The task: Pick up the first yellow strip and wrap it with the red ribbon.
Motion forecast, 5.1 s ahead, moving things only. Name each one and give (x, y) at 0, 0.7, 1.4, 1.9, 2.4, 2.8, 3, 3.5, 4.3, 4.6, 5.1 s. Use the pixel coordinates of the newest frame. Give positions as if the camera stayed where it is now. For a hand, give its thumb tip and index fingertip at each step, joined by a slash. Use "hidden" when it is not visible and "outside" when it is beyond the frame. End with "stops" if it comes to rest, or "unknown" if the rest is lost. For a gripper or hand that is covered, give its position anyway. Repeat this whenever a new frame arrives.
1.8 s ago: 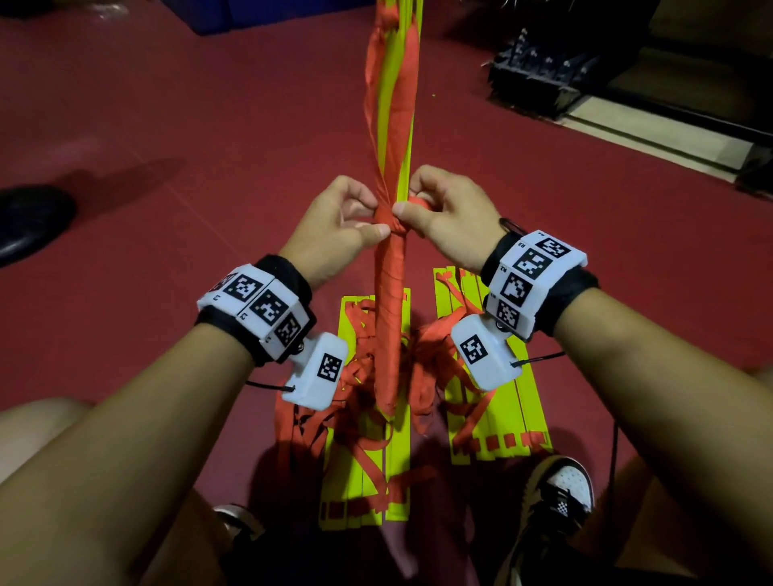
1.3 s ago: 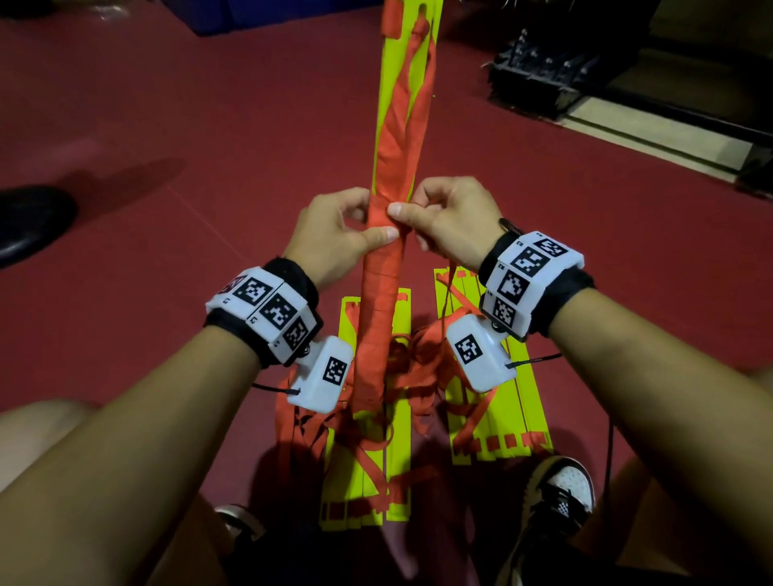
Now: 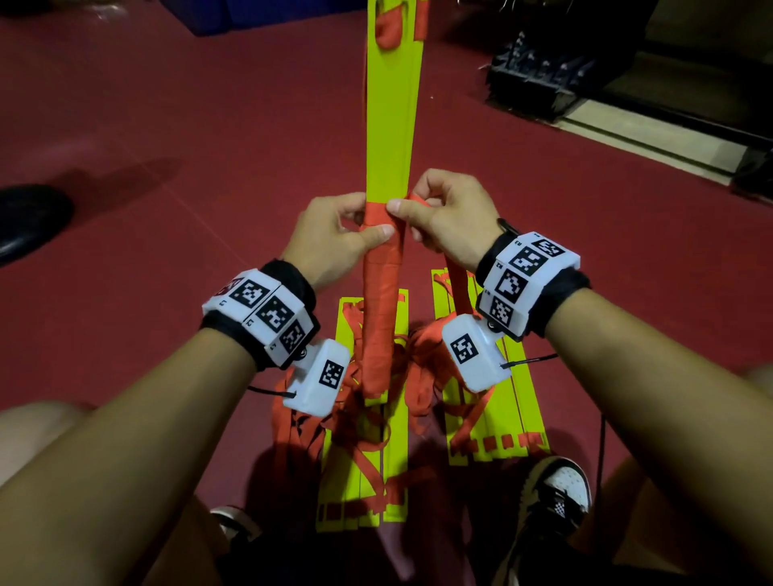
yellow strip bundle wrapped in red ribbon: (385, 205) (387, 213) (385, 207) (393, 214) (387, 216) (395, 219) (395, 220) (386, 228) (383, 230) stops
red ribbon: (382, 284) (397, 285) (377, 279) (397, 292) (390, 291) (398, 297) (393, 297) (388, 295) (379, 296) (387, 292) (370, 285)
left hand: (398, 227)/(398, 216) (389, 248)/(393, 225) (395, 218)/(372, 204) (388, 257)/(380, 223) (390, 232)/(378, 218) (408, 235)/(388, 238) (409, 246)/(393, 225) (402, 229)/(366, 213) (409, 241)/(401, 226) (394, 260)/(391, 216) (381, 234)/(375, 210)
right hand: (386, 200)/(415, 210) (377, 212)/(402, 213) (383, 197)/(412, 207) (379, 212)/(410, 212) (392, 204)/(412, 208) (371, 204)/(417, 209) (377, 197)/(410, 211) (388, 195)/(408, 199) (363, 210)/(400, 213) (368, 213)/(400, 210) (389, 207)/(415, 208)

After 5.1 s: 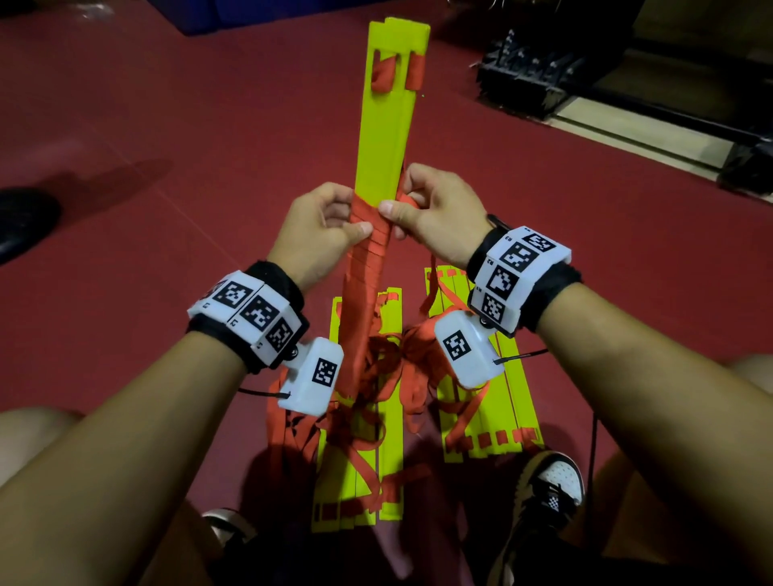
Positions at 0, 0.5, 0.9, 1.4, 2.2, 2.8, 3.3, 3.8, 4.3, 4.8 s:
yellow strip bundle wrapped in red ribbon: (370, 224) (377, 224) (381, 224) (368, 217) (380, 227) (372, 233) (373, 233) (377, 237) (362, 229) (360, 227)
red ribbon: (361, 284) (383, 290) (386, 290) (369, 278) (380, 288) (375, 294) (362, 288) (380, 288) (356, 276) (355, 274)
left hand: (372, 232)/(365, 208) (395, 236)/(384, 213) (378, 251)/(377, 208) (385, 226)/(365, 207) (376, 251)/(368, 208) (385, 220)/(381, 195) (388, 233)/(388, 226) (384, 240)/(382, 202) (378, 233)/(378, 193) (375, 244)/(379, 194)
right hand: (379, 205)/(405, 206) (353, 211)/(401, 214) (365, 204)/(400, 214) (380, 193)/(401, 205) (366, 198)/(401, 207) (387, 191)/(413, 205) (360, 201)/(407, 210) (373, 192)/(394, 206) (381, 189)/(395, 215) (366, 208)/(392, 215)

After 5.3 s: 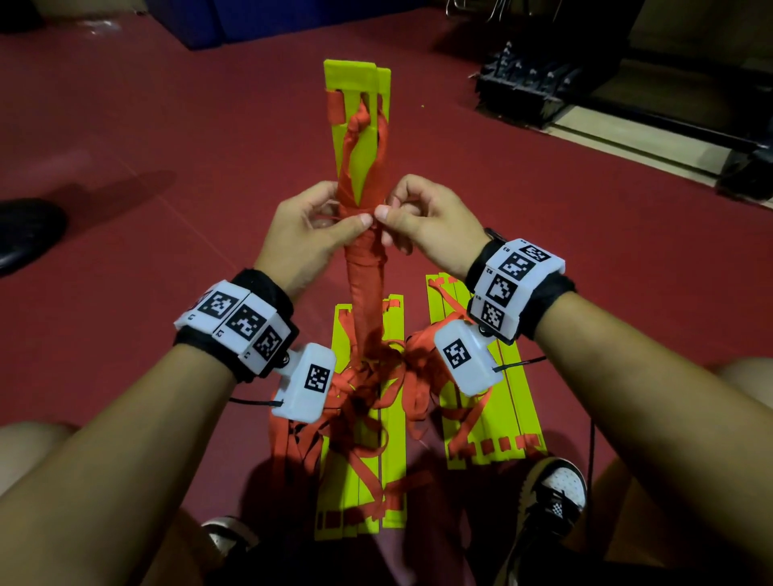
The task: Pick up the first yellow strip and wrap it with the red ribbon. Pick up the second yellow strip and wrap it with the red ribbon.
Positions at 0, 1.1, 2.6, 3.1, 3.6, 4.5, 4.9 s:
yellow strip bundle wrapped in red ribbon: (364, 227) (257, 286) (203, 387) (204, 387) (225, 402) stops
red ribbon: (366, 266) (267, 291) (202, 368) (202, 368) (213, 361) stops
left hand: (367, 223)/(367, 203) (269, 282)/(267, 263) (219, 440)/(218, 421) (225, 431)/(231, 426) (290, 391)/(300, 385) unknown
right hand: (381, 212)/(394, 214) (269, 268)/(278, 268) (236, 416)/(233, 418) (246, 431)/(250, 436) (317, 382)/(322, 383) unknown

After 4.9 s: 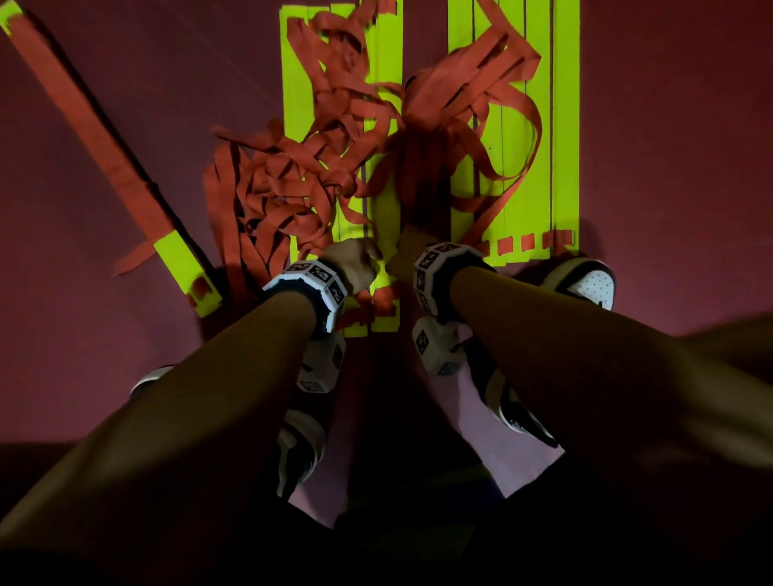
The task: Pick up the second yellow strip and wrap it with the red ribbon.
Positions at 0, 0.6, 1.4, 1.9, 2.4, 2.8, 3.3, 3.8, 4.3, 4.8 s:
yellow strip bundle laced with red ribbon: (343, 178) (351, 160) (261, 57) outside outside outside outside outside outside outside

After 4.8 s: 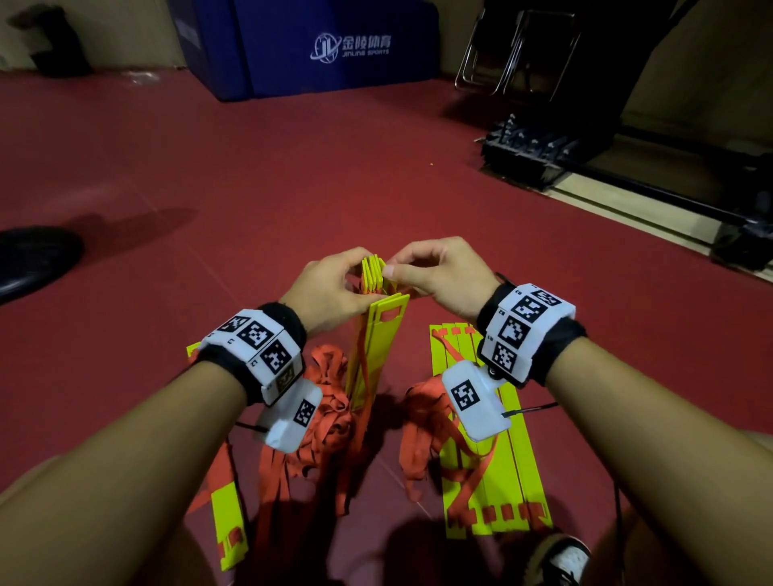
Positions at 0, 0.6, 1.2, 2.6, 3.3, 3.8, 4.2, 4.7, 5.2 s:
yellow strip bundle laced with red ribbon: (373, 336) (362, 327) (361, 327) (358, 337) stops
left hand: (390, 297)/(380, 281) (382, 280)/(369, 262) (383, 282)/(359, 267) (376, 293)/(360, 273) (380, 294)/(356, 276) (381, 293)/(360, 269) (391, 311)/(377, 270) (391, 314)/(390, 282) (385, 316)/(387, 267)
right hand: (386, 268)/(388, 273) (376, 286)/(386, 275) (405, 260)/(394, 255) (398, 268)/(391, 256) (394, 263)/(401, 267) (399, 273)/(392, 269) (406, 278)/(389, 279) (377, 266)/(392, 267) (383, 284)/(373, 271)

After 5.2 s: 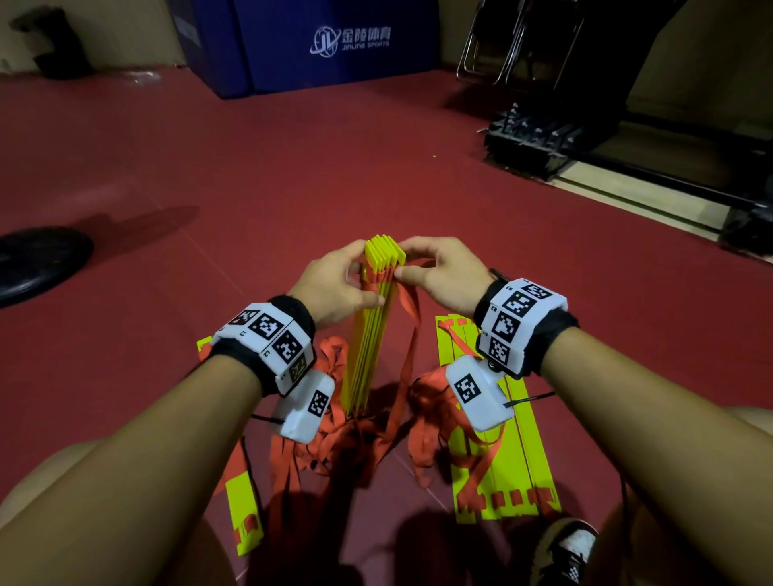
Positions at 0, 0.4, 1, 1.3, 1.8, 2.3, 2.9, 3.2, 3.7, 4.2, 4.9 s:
yellow strip bundle laced with red ribbon: (370, 324) (373, 326) (378, 325) (383, 320) (383, 321) (372, 319) (385, 295) (390, 282) (398, 264) (402, 237) (391, 229)
left hand: (393, 304)/(394, 257) (402, 309)/(401, 261) (387, 318)/(385, 288) (403, 325)/(385, 306) (404, 321)/(379, 314) (387, 310)/(368, 314) (403, 337)/(377, 314) (390, 329)/(350, 321) (402, 335)/(378, 317) (405, 308)/(380, 299) (407, 319)/(375, 306)
right hand: (391, 272)/(380, 260) (372, 272)/(385, 270) (391, 252)/(401, 265) (391, 230)/(404, 253) (389, 218)/(402, 239) (375, 250)/(415, 240) (388, 218)/(422, 246) (407, 195)/(434, 226) (397, 242)/(437, 269) (390, 245)/(424, 274) (371, 268)/(393, 281)

